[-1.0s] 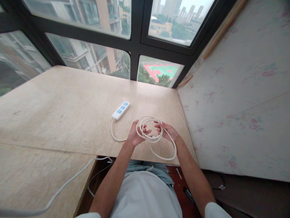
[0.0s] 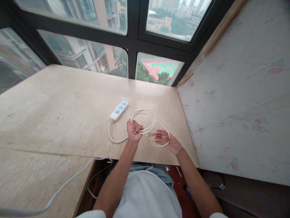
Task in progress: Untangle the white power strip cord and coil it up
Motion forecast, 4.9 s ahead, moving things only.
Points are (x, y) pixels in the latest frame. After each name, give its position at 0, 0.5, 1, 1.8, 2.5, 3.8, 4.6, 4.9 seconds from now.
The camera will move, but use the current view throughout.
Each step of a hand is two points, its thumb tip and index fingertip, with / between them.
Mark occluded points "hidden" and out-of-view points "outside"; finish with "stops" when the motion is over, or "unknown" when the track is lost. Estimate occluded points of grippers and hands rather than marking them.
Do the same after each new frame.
white power strip with cord: (140, 125) (142, 120) (142, 121) (146, 132) (148, 137) (147, 130) (147, 130) (149, 133)
left hand: (131, 119)/(132, 125) (132, 115)/(136, 124) (133, 117)/(137, 126) (142, 132)/(147, 134) (146, 129)/(150, 132) (138, 128)/(141, 136) (145, 128)/(146, 135) (143, 127)/(151, 130)
right hand: (162, 137)/(158, 132) (166, 130)/(157, 130) (156, 134)/(154, 132) (163, 131)/(163, 130) (163, 135)/(161, 131) (163, 132)/(162, 130) (165, 129)/(163, 129) (166, 130)/(166, 133)

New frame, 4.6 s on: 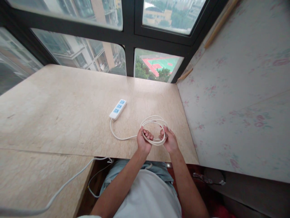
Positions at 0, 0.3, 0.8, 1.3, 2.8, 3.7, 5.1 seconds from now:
white power strip with cord: (146, 128) (147, 131) (150, 133) (155, 133) (147, 119) (149, 123) (147, 127)
left hand: (143, 127)/(145, 133) (142, 125)/(149, 128) (152, 125)/(153, 122) (157, 134)/(155, 137) (136, 115)/(144, 123) (152, 125)/(153, 123) (139, 122)/(143, 131)
right hand: (164, 127)/(162, 127) (164, 128)/(164, 131) (163, 128)/(161, 129) (163, 125)/(160, 127) (159, 127)/(159, 122) (164, 118)/(162, 117) (160, 129)/(155, 127)

